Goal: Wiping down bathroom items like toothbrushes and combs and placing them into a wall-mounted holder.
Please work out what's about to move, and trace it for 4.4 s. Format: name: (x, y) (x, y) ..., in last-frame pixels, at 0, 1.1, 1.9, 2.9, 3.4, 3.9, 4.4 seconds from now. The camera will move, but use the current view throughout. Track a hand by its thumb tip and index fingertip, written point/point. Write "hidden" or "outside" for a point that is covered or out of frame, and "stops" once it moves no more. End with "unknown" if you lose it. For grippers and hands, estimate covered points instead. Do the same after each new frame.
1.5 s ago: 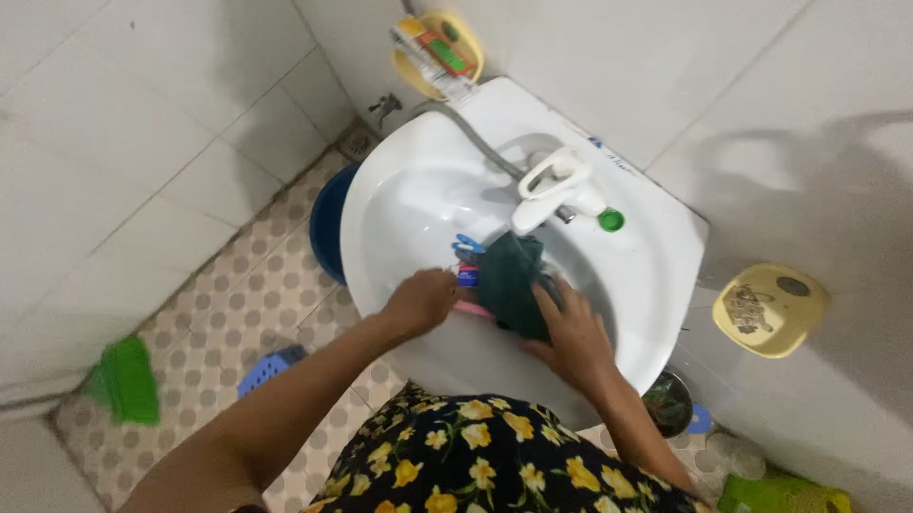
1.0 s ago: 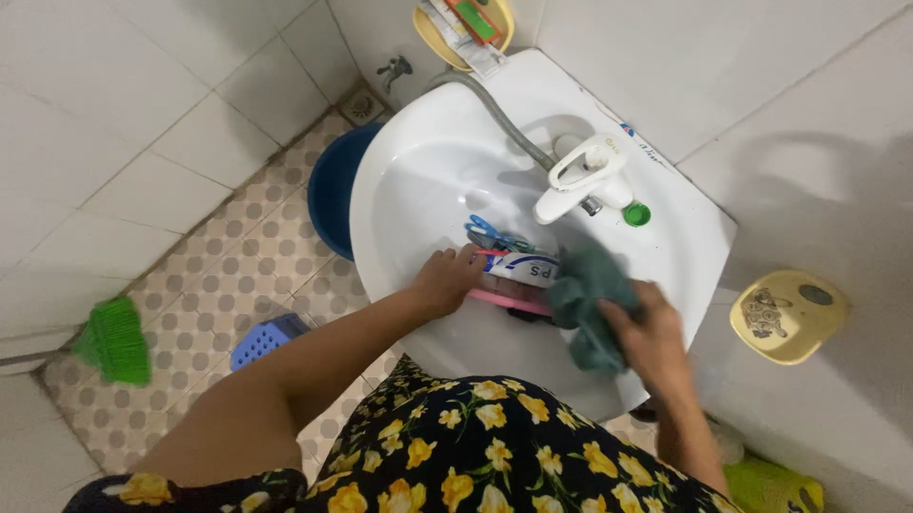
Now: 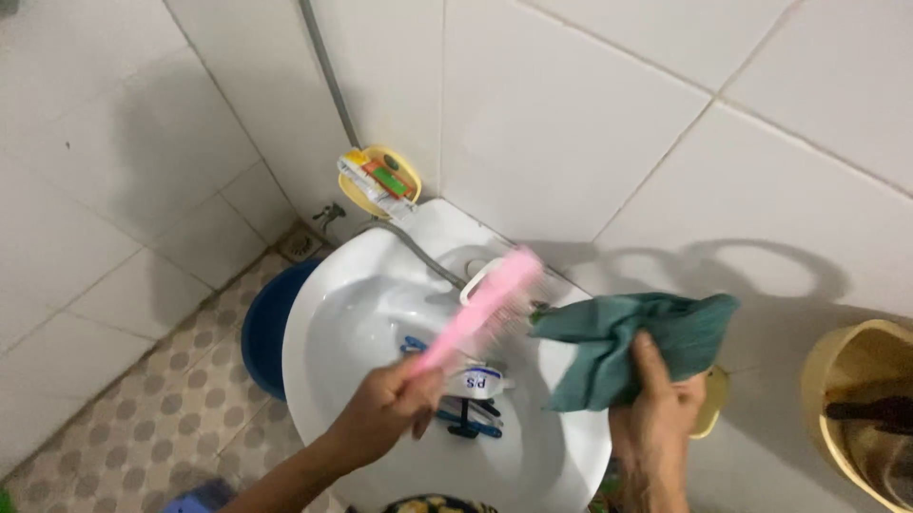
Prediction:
dark green cloth: (628, 342) (552, 412) (521, 419) (489, 415) stops
pink comb: (478, 313) (528, 305) (492, 287) outside outside outside outside
left hand: (451, 390)/(458, 399) (507, 270)/(528, 277) (454, 252)/(467, 254) unknown
right hand: (644, 339)/(653, 329) (564, 415)/(568, 402) (534, 430)/(532, 410) outside outside outside outside

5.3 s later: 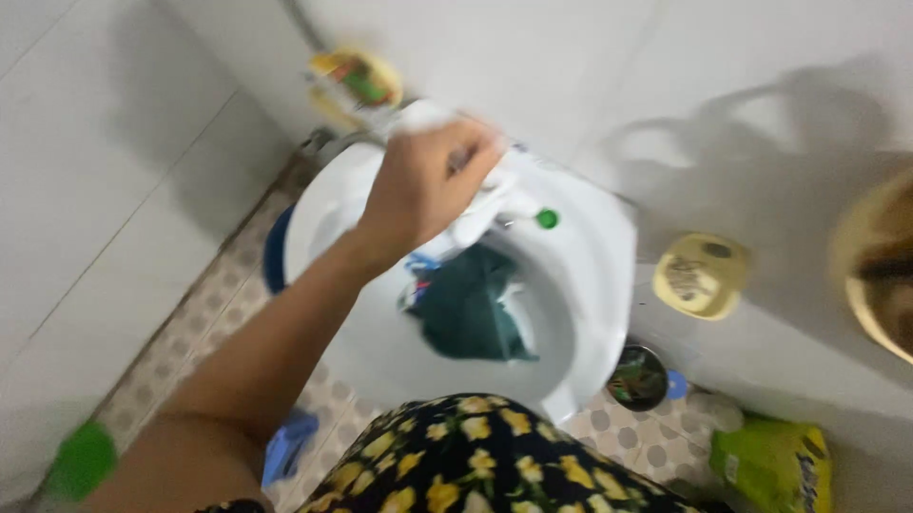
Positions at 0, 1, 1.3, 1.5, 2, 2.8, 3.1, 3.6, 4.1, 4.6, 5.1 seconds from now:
dark green cloth: (468, 306) (580, 318) (574, 332) (562, 337) (555, 347) (557, 297) (568, 212) (580, 208) (606, 200) (566, 235) (597, 234)
white and blue toothpaste tube: (421, 286) (455, 281) (451, 268) (450, 265) (464, 274) (457, 251) (513, 206) (522, 277) (526, 296) (532, 327) (544, 249)
left hand: (498, 157)/(476, 173) (412, 301)/(424, 278) (413, 272)/(416, 260) (412, 252)/(412, 250) (447, 286)/(456, 269) (456, 290)/(464, 287) (517, 273)/(514, 259) (554, 274)/(557, 259) (542, 282)/(543, 255) (555, 154)/(594, 129) (559, 144)/(607, 151)
right hand: (702, 437)/(681, 413) (600, 327)/(599, 303) (608, 328)/(611, 313) (587, 328)/(592, 314) (582, 332)/(584, 317) (593, 300)/(601, 266) (547, 205)/(553, 196) (593, 202)/(642, 145) (611, 214)/(616, 177) (575, 202)/(553, 196) (612, 212)/(596, 195)

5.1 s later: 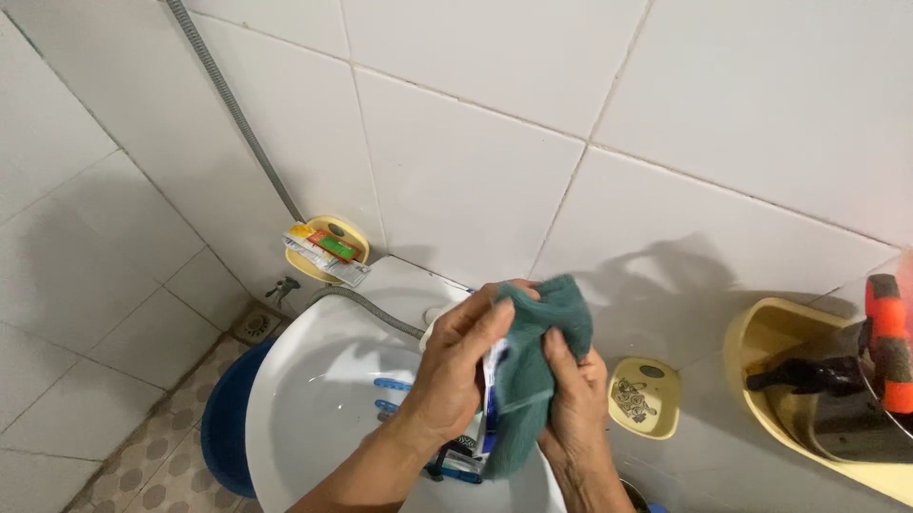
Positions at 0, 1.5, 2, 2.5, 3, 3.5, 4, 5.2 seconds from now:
dark green cloth: (536, 359) (511, 361) (511, 392) (555, 365) (485, 376) (530, 391) (495, 319) (531, 348)
white and blue toothpaste tube: (492, 385) (461, 297) (485, 318) (413, 292) (409, 273) (458, 306) (428, 268) (473, 312)
left hand: (499, 305)/(530, 307) (438, 215)/(457, 243) (520, 318)/(527, 293) (433, 226)/(430, 238) (435, 235)/(432, 264) (470, 276)/(483, 243) (435, 251)/(483, 258) (480, 283)/(521, 300)
right hand: (545, 342)/(532, 328) (516, 390)/(546, 312) (505, 375)/(514, 347) (544, 372)/(538, 360) (448, 407)/(455, 382) (505, 396)/(507, 371) (496, 355)/(494, 317) (512, 382)/(512, 361)

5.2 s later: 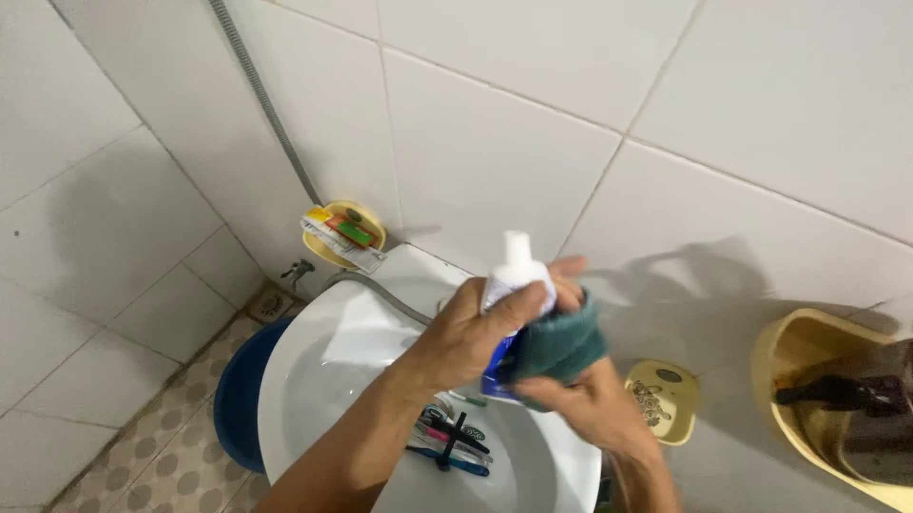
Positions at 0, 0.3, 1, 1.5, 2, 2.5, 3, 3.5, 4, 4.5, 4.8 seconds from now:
dark green cloth: (559, 346) (512, 429) (559, 386) (611, 356) (529, 412) (563, 284) (548, 273) (559, 387) (518, 444) stops
white and blue toothpaste tube: (514, 306) (466, 293) (532, 310) (484, 300) (464, 259) (491, 377) (511, 364) (530, 351) outside outside outside
left hand: (525, 277)/(562, 297) (469, 242)/(518, 283) (542, 316)/(561, 258) (483, 255)/(512, 246) (453, 201)/(502, 204) (545, 332)/(556, 333) (533, 334)/(544, 289) (529, 374)/(546, 334) outside outside outside
right hand: (538, 378)/(537, 358) (514, 433)/(518, 419) (534, 377)/(534, 366) (594, 366)/(584, 370) (538, 391)/(546, 369) (552, 290)/(552, 270) (567, 280)/(562, 257) (571, 338)/(565, 326) outside/(883, 442) outside outside

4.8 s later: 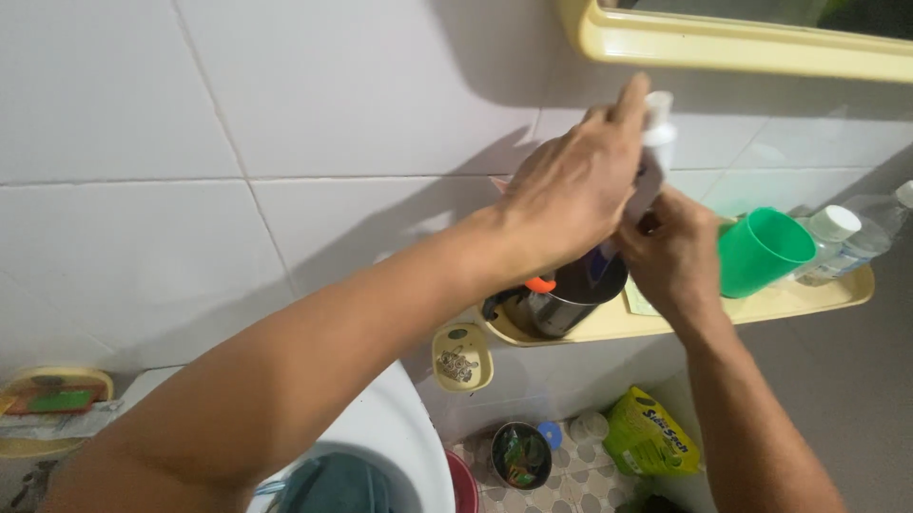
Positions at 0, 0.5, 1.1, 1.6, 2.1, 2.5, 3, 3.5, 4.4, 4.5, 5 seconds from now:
dark green cloth: (335, 487) (335, 487) (335, 487) (335, 487) (335, 487) outside outside (215, 477) (293, 362) (308, 354) (293, 444)
white and blue toothpaste tube: (649, 164) (574, 203) (553, 209) stops
blue and white toothbrush with green bristles: (234, 500) (234, 500) (234, 500) (234, 500) (234, 500) (234, 500) (284, 487) (281, 427) (301, 425) (267, 401) (233, 387)
left hand: (630, 175)/(639, 100) (549, 318)/(513, 186) (552, 316)/(482, 196) (561, 328)/(475, 207) outside outside (263, 495)/(268, 486) (270, 487)/(280, 465) (303, 437)/(316, 444) (276, 427)/(297, 433) (230, 391)/(249, 371)
right hand: (610, 211)/(613, 204) (577, 216)/(593, 219) (559, 256)/(570, 223) (621, 268)/(637, 204) (365, 503)/(370, 495) outside (364, 498)/(358, 470) (305, 449)/(310, 399) (366, 320)/(354, 330) (370, 326)/(358, 327) (335, 423)/(334, 429)

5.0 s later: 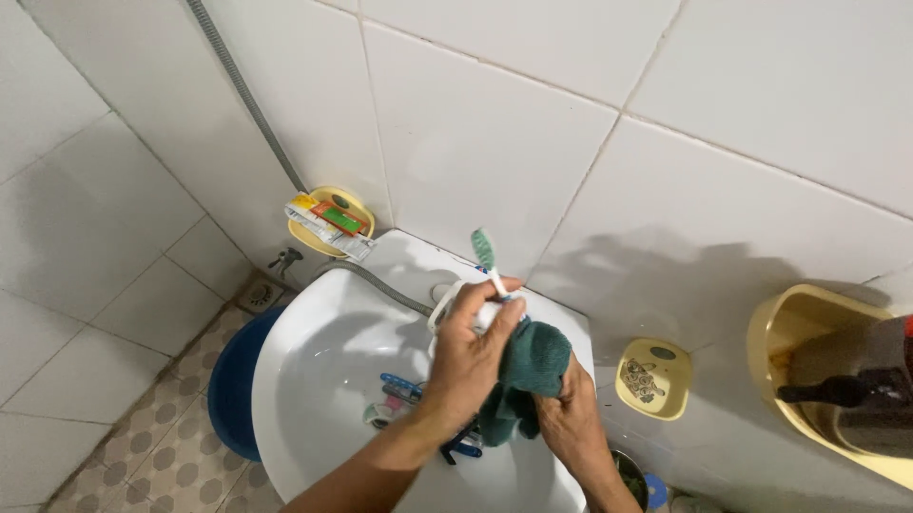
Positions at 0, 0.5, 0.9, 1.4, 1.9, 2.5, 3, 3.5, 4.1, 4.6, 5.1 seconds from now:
dark green cloth: (525, 373) (542, 382) (529, 410) (594, 350) (636, 325) (576, 388) (509, 443) stops
blue and white toothbrush with green bristles: (505, 296) (522, 324) (504, 295) (522, 277) (586, 355) (560, 320) outside outside hidden hidden outside
left hand: (514, 302)/(523, 291) (522, 313)/(537, 299) (505, 284)/(522, 284) (515, 303)/(513, 309) (571, 379)/(581, 371) (558, 350)/(569, 341) outside outside outside outside outside
right hand: (532, 369)/(527, 372) (568, 368)/(556, 358) (555, 401)/(538, 392) (594, 374)/(593, 362) (693, 323)/(663, 299) (588, 368)/(580, 346) outside outside outside outside outside

